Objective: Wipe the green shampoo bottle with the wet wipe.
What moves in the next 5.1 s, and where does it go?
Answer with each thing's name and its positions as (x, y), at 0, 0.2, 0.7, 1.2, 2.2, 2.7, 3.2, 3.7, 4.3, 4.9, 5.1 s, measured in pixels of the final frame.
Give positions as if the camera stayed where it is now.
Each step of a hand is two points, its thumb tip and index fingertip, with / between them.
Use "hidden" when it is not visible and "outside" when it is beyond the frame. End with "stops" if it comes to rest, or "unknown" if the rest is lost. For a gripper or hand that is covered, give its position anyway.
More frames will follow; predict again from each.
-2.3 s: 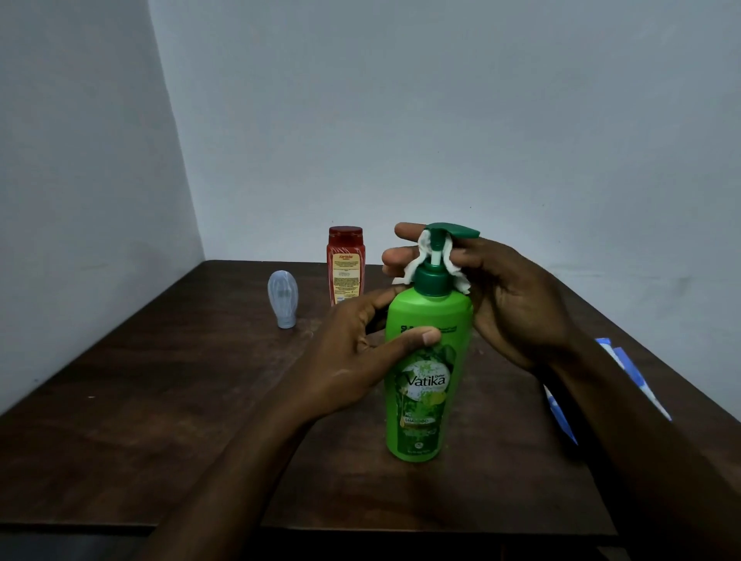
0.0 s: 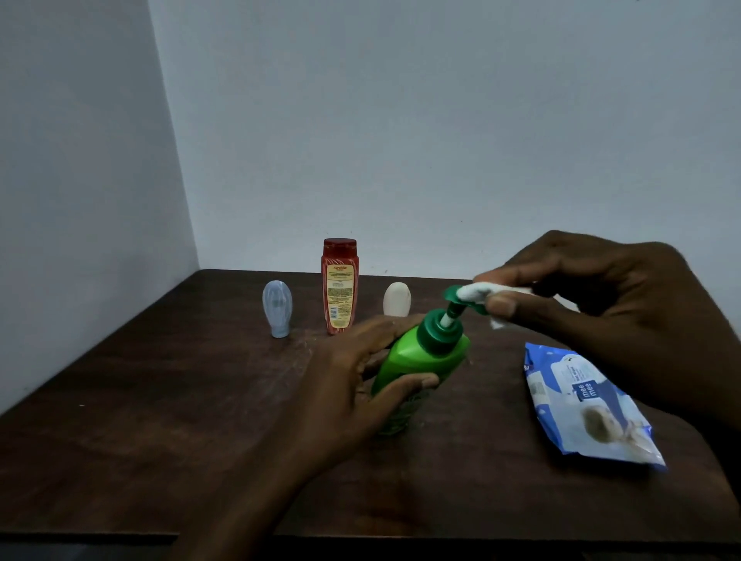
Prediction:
white wet wipe: hidden (482, 287) (511, 305) (466, 292) (445, 275) (447, 301) (437, 283) (457, 302) (399, 298) (402, 437) (405, 445)

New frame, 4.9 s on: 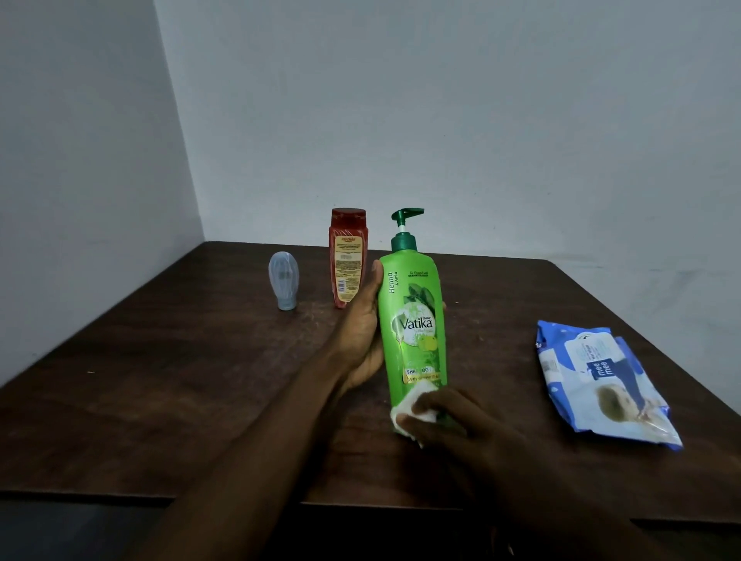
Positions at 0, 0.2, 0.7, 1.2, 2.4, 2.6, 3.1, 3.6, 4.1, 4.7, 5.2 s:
green pump shampoo bottle: (413, 333) (413, 333) (413, 334) (400, 320) (401, 300) (401, 304) (405, 306) (430, 305) (459, 294) (480, 263) (477, 258)
white wet wipe: (412, 408) (415, 416) (428, 287) (450, 392) (468, 299) (476, 317) (504, 323) (463, 331) (480, 308) (495, 277) (493, 269)
left hand: (385, 267)/(432, 284) (385, 266)/(431, 284) (391, 269)/(430, 277) (359, 258)/(406, 265) (354, 271)/(400, 263) (349, 276)/(393, 266) (351, 259)/(396, 260) (396, 243)/(420, 260) (436, 251)/(448, 246) (461, 237)/(464, 224) (457, 235)/(459, 219)
right hand: (424, 442)/(400, 415) (429, 452)/(400, 432) (435, 291)/(429, 274) (458, 408)/(452, 382) (475, 308)/(479, 283) (479, 327)/(488, 304) (511, 315)/(515, 302) (461, 324)/(461, 319) (474, 305)/(479, 280) (492, 275)/(497, 257) (490, 268)/(495, 251)

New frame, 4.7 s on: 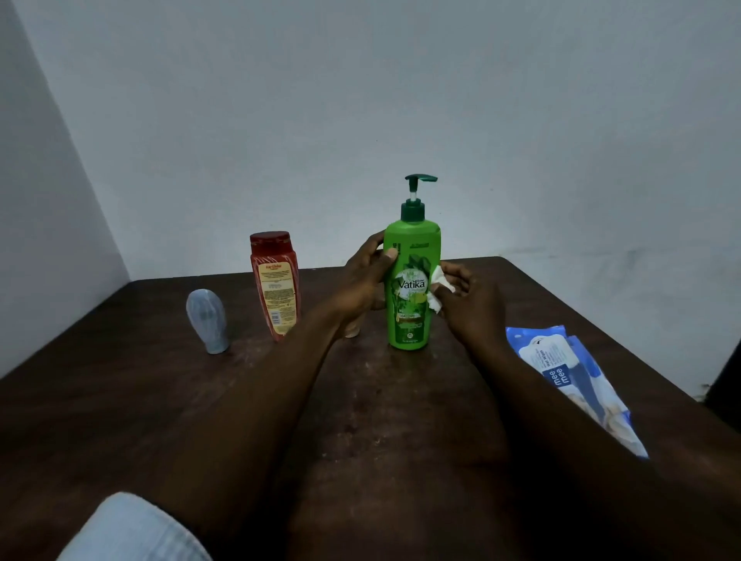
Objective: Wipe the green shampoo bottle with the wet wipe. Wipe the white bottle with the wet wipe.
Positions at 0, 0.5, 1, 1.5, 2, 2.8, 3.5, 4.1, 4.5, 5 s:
green pump shampoo bottle: (411, 279) (410, 272) (409, 269) (384, 262) stops
white wet wipe: (439, 287) (437, 278) (437, 278) (423, 283) (387, 320) (384, 320) (337, 357) (335, 295) (331, 358) (337, 288)
small white squeeze bottle: (351, 329) (351, 329) (351, 329) (351, 329) (340, 308) (323, 326) (315, 338) (302, 352) (311, 336) (299, 345)
left hand: (394, 249)/(398, 234) (392, 247)/(394, 229) (390, 246)/(394, 225) (342, 262)/(352, 246) (362, 332)/(327, 307) (357, 343)/(342, 327) (352, 384)/(345, 357) (358, 377)/(345, 353) (349, 381)/(345, 355) (353, 371)/(342, 346)
right hand: (435, 285)/(439, 265) (433, 278)/(436, 259) (432, 277)/(436, 258) (419, 282)/(425, 262) (381, 316)/(385, 291) (384, 317)/(387, 296) (357, 369)/(339, 358) (350, 302)/(337, 293) (350, 376)/(326, 363) (354, 293)/(340, 284)

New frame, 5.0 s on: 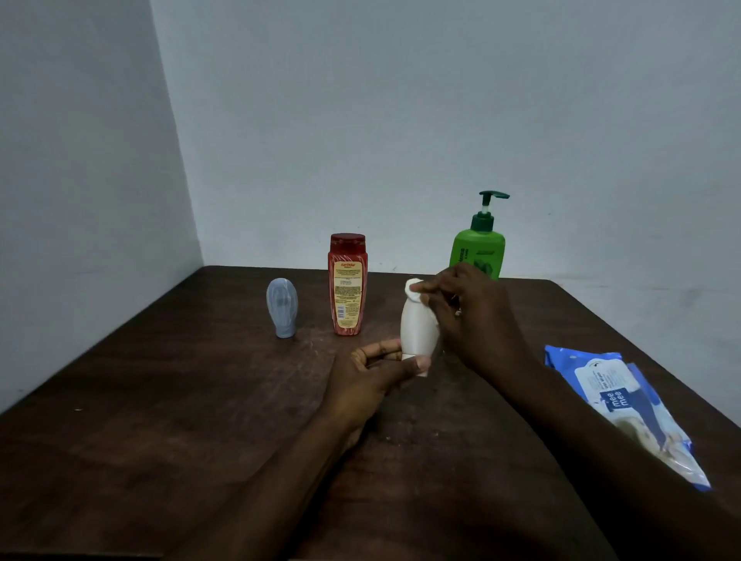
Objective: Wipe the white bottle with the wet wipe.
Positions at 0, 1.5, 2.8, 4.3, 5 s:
white wet wipe: (415, 289) (429, 290) (430, 281) (425, 276) (417, 293)
small white squeeze bottle: (419, 327) (408, 317) stops
left hand: (427, 364)/(413, 342) (418, 353)/(413, 333) (414, 341)/(416, 308) (404, 336)/(416, 316) (404, 335)/(414, 316)
right hand: (430, 296)/(417, 286) (437, 294)/(432, 280) (434, 273)/(430, 258) (431, 275)/(428, 264) (426, 302)/(421, 288)

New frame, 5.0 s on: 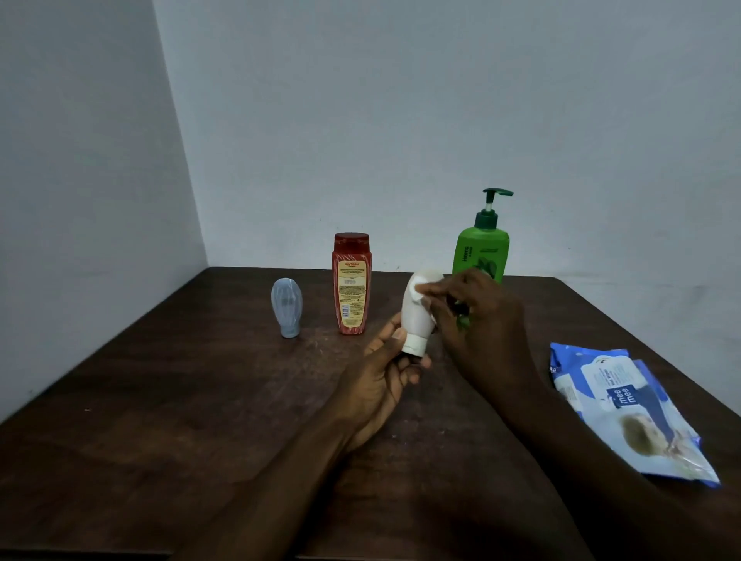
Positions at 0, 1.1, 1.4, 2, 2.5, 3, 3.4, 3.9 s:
white wet wipe: (421, 291) (430, 281) (435, 273) (427, 295) (420, 265) (396, 322) (398, 320) (423, 269)
small white squeeze bottle: (419, 313) (418, 310) (417, 306) (412, 303) (415, 305) (410, 301) (415, 301) (418, 308)
right hand: (430, 300)/(426, 287) (444, 290)/(436, 275) (443, 272)/(437, 257) (438, 304)/(431, 284) (435, 267)/(425, 256) (418, 333)/(399, 318) (419, 336)/(405, 317) (443, 267)/(423, 260)

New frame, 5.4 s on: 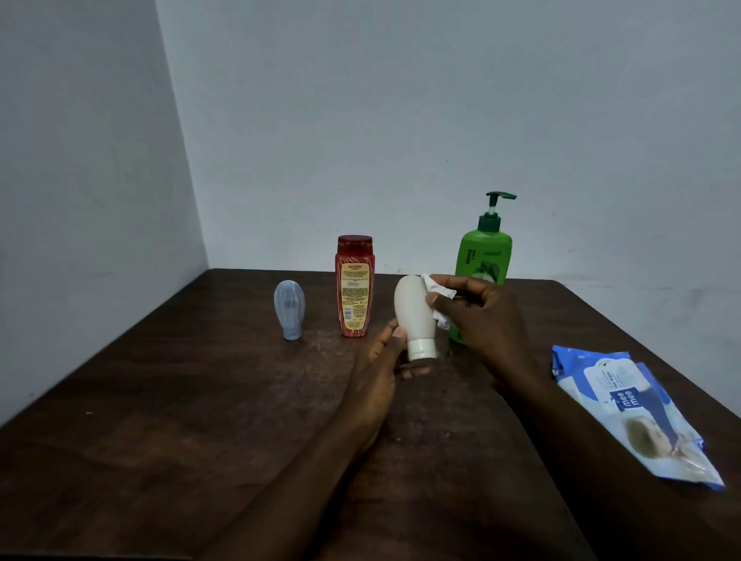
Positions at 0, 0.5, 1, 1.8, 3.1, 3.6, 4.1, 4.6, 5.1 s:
white wet wipe: (439, 296) (428, 334) (428, 323) (413, 321) (413, 353) (436, 358) (440, 346) (443, 353) (415, 359)
small white squeeze bottle: (415, 315) (400, 317) (416, 320) (413, 317) (407, 316) (404, 316) (409, 318) (408, 321) (404, 323)
left hand: (404, 331)/(411, 317) (391, 334)/(388, 305) (409, 334)/(412, 309) (401, 335)/(416, 317) (407, 332)/(409, 316) (403, 330)/(416, 312) (410, 342)/(404, 321) (417, 333)/(425, 321) (415, 334)/(422, 323)
right hand: (433, 294)/(436, 274) (429, 331)/(425, 308) (429, 331)/(428, 308) (435, 336)/(418, 314) (432, 364)/(415, 347) (443, 352)/(438, 336) (440, 353)/(434, 335) (447, 347)/(439, 332) (433, 367)/(418, 351)

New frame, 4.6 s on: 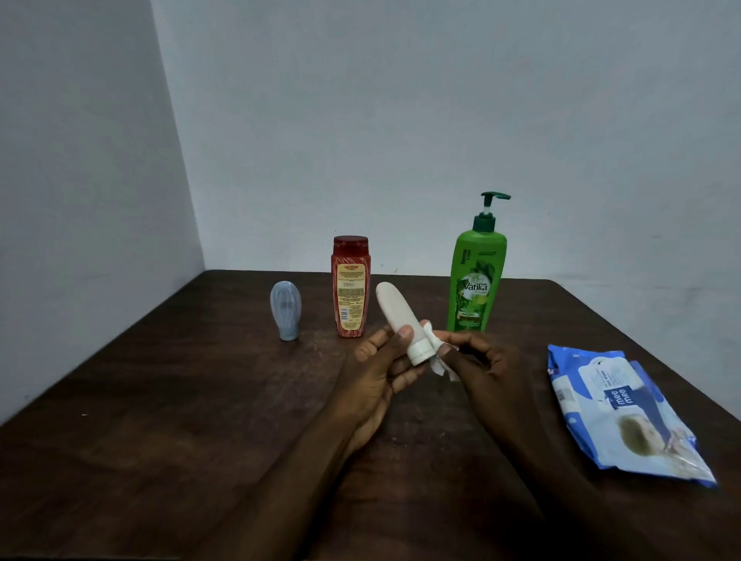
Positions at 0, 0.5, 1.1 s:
white wet wipe: (438, 352) (409, 358) (442, 365)
right hand: (441, 346)/(434, 331) (428, 365)/(413, 350) (442, 354)/(435, 339)

